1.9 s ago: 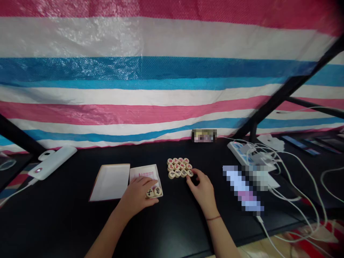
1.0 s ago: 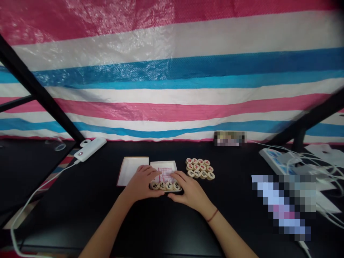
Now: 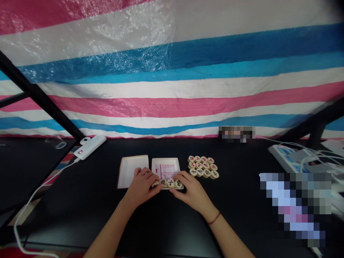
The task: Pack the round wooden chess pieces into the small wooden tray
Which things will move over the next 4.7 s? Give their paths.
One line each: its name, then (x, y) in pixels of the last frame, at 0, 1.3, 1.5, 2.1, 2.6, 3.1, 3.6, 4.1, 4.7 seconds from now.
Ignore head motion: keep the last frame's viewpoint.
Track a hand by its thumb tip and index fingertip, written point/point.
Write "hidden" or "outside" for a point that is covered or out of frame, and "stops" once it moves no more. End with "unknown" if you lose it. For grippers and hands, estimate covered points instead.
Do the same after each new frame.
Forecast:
round wooden chess piece, black character: (156, 183) (192, 181) (192, 181) hidden hidden hidden hidden hidden hidden
round wooden chess piece, black character: hidden (170, 182) (177, 189) (193, 181) stops
left hand: (161, 184)/(158, 183) (172, 185)/(176, 180) (180, 192)/(182, 181) (173, 187)/(168, 167) (168, 182)/(169, 169) (169, 183)/(170, 172) (166, 182)/(164, 172) (162, 179)/(166, 174) (161, 179)/(169, 174)
right hand: (172, 188)/(171, 179) (192, 183)/(193, 184) (185, 194)/(187, 187) (192, 182)/(196, 182) (193, 181)/(195, 182) (183, 184)/(180, 178) (174, 187)/(166, 179) (169, 185)/(165, 184) (168, 184)/(165, 186)

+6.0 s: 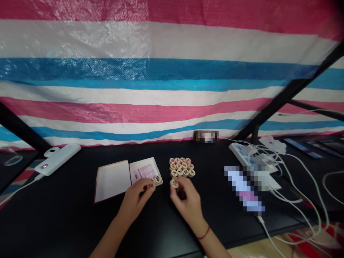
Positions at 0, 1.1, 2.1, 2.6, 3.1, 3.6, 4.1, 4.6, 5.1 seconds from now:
round wooden chess piece, black character: (150, 186) (159, 199) (182, 181) stops
left hand: (152, 187)/(155, 186) (163, 205)/(160, 197) (161, 200)/(167, 190) (161, 198)/(167, 191) (153, 189)/(154, 174) (152, 186)/(154, 178) stops
right hand: (174, 187)/(173, 182) (161, 205)/(160, 202) (183, 184)/(183, 178) (182, 184)/(183, 179) (183, 185)/(185, 178) (168, 185)/(163, 179) (158, 189)/(152, 176) (159, 189)/(152, 176) (156, 187)/(153, 180)

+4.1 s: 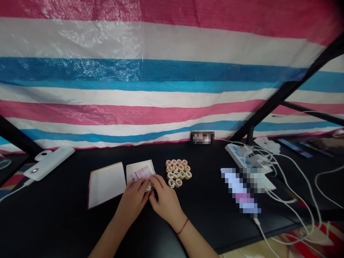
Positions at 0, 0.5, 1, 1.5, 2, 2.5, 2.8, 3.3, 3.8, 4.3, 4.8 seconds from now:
round wooden chess piece, black character: (149, 186) (151, 186) (152, 185) (152, 189) (187, 186) (185, 184) (185, 184) hidden hidden hidden hidden
round wooden chess piece, black character: hidden hidden hidden (146, 186) (151, 187) (157, 197) (164, 194) (187, 184) (185, 182) stops
left hand: (147, 189)/(151, 181) (146, 187)/(151, 181) (146, 189)/(152, 181) (147, 190)/(149, 180) (151, 193)/(154, 180) (158, 200)/(160, 186) (159, 203)/(162, 188) (163, 191)/(168, 184) (169, 187)/(172, 176) (165, 183)/(166, 172) (135, 177)/(141, 175)
right hand: (154, 192)/(148, 179) (155, 192)/(147, 179) (151, 191)/(149, 183) (154, 193)/(151, 186) (187, 189)/(188, 186) (163, 204)/(164, 194) (166, 198)/(166, 192) (186, 188)/(186, 183) (186, 186)/(186, 182) (189, 187)/(189, 182) (162, 179)/(155, 177)

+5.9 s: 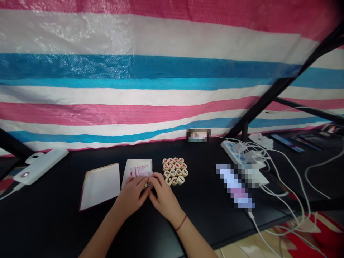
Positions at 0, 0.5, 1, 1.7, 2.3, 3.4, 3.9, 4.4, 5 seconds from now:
folded red-printed chessboard sheet: (139, 171) (139, 171) (139, 171) (139, 171) (139, 171) (139, 171) (139, 171) (137, 177) (178, 209)
round wooden chess piece, black character: (147, 184) (172, 182) (194, 180) (188, 181) (188, 181) hidden hidden hidden hidden
round wooden chess piece, black character: hidden (148, 179) (149, 179) (157, 190) (192, 178) (188, 178) stops
left hand: (148, 186)/(153, 180) (148, 182)/(151, 175) (150, 181)/(149, 176) (162, 193)/(159, 184) (160, 194)/(159, 176) (150, 183)/(154, 178) (129, 188)/(131, 184) (133, 191)/(134, 185) (133, 190)/(142, 188)
right hand: (153, 190)/(145, 182) (152, 188)/(149, 179) (194, 182)/(195, 181) (169, 195)/(170, 188) (190, 181)/(192, 174) (187, 182)/(189, 178) (178, 182)/(175, 180) (137, 171)/(137, 168) (179, 200)/(177, 189)

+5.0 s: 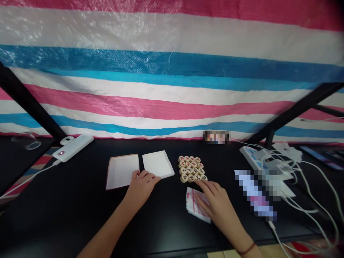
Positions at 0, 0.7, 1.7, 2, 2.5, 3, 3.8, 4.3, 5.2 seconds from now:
small square tray: (158, 166) (159, 162) (159, 162) (159, 162) (159, 162) (159, 162) (159, 162) (159, 162) (161, 175)
folded red-printed chessboard sheet: (198, 204) (206, 198) (202, 197) (202, 197) (202, 197) (202, 197) (202, 197) (201, 200) (162, 180)
left hand: (153, 181)/(161, 180) (152, 178)/(150, 167) (154, 189)/(152, 196) (154, 186)/(151, 194) (155, 183)/(152, 191) (155, 183)/(153, 191) (156, 185)/(153, 194) (152, 176)/(156, 171) (146, 182)/(149, 167)
right hand: (197, 197)/(194, 186) (185, 199)/(181, 189) (158, 199)/(160, 202) (156, 195)/(159, 197) (158, 189)/(162, 195) (159, 188)/(162, 195) (165, 196)/(169, 205) (203, 211)/(201, 201) (161, 189)/(160, 186)

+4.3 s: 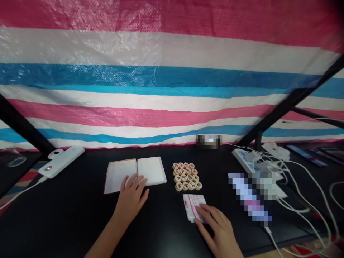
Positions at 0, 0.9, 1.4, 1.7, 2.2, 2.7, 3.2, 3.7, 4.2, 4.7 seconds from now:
small square tray: (151, 171) (154, 184) (154, 187) (156, 189) stops
folded red-printed chessboard sheet: (196, 208) (155, 190) (153, 189) (157, 194) stops
round wooden chess piece, red character: (175, 166) (175, 166) (175, 166) (175, 166) (165, 167) (152, 169) (149, 176) (150, 177) (146, 182) hidden
left hand: (144, 187)/(148, 181) (139, 193)/(142, 177) (139, 196)/(145, 180) (139, 196)/(146, 185) (139, 196)/(147, 188) (140, 187)/(144, 173) (139, 179)/(144, 170) (146, 181)/(149, 174) (146, 183)/(147, 181) (145, 180)/(149, 179)
right hand: (198, 220)/(196, 210) (154, 201)/(153, 197) (152, 200)/(151, 196) (173, 166)/(172, 161) (173, 166)/(171, 165) (154, 171)/(150, 165) (152, 182)/(148, 174) (150, 180)/(149, 175) stops

